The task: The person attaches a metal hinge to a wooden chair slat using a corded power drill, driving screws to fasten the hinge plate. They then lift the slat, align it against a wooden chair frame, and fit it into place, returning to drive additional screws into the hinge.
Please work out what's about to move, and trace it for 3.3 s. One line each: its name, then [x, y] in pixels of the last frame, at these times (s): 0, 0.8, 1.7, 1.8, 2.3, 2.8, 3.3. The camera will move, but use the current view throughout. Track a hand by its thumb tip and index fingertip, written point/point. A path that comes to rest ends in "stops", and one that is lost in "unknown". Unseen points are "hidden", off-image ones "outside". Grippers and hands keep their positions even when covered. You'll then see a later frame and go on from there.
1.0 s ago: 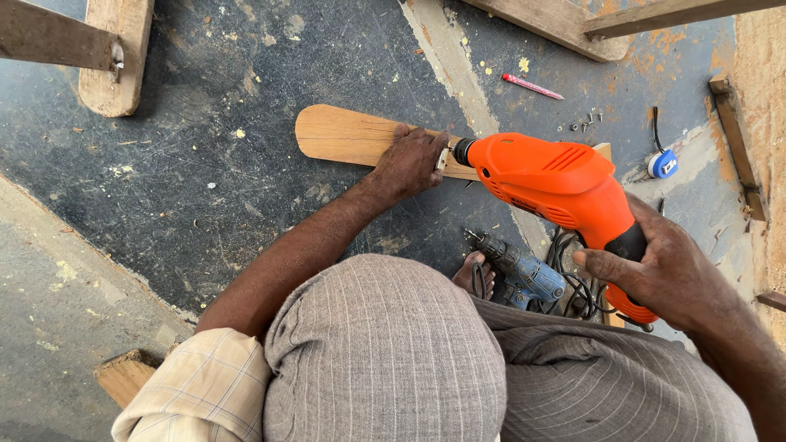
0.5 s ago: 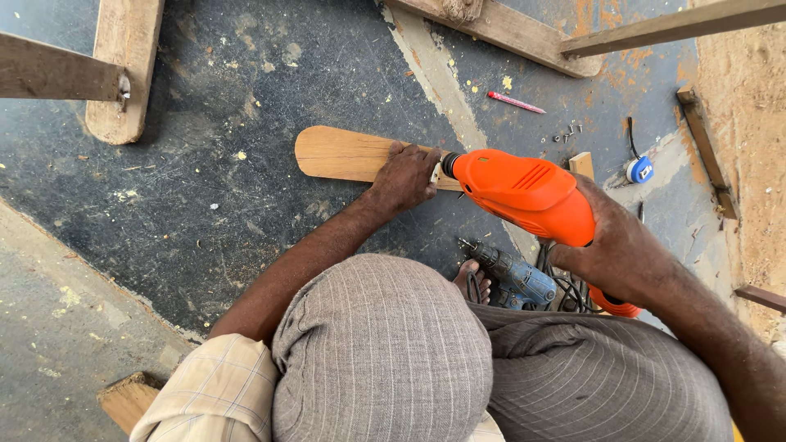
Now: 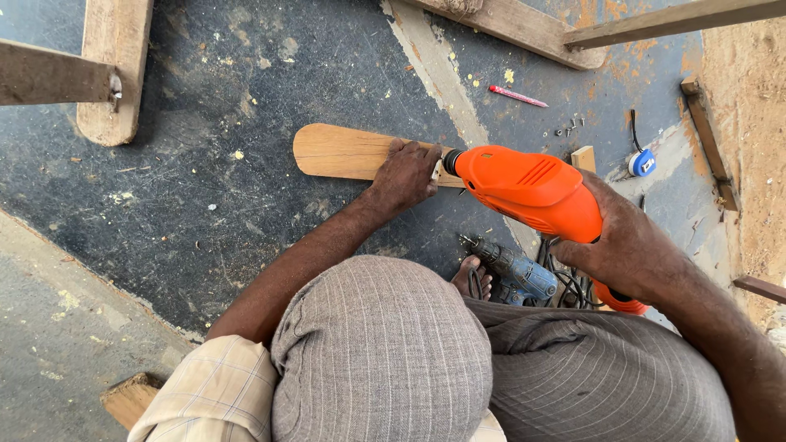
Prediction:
orange corded power drill: [543, 198] [629, 270] [635, 247] stops
small brass hinge: [437, 169] [411, 170] [430, 165] stops
left hand: [430, 189]/[437, 147] [405, 191]/[408, 148] [389, 129]/[425, 148] [395, 139]/[429, 155] [408, 170]/[419, 178] [416, 190]/[416, 157] [414, 189]/[416, 151]
right hand: [550, 247]/[558, 172] [619, 302]/[615, 278] [575, 236]/[579, 226] [481, 229]/[479, 216] [417, 224]/[421, 216] [434, 173]/[434, 164] [432, 167]/[430, 161]

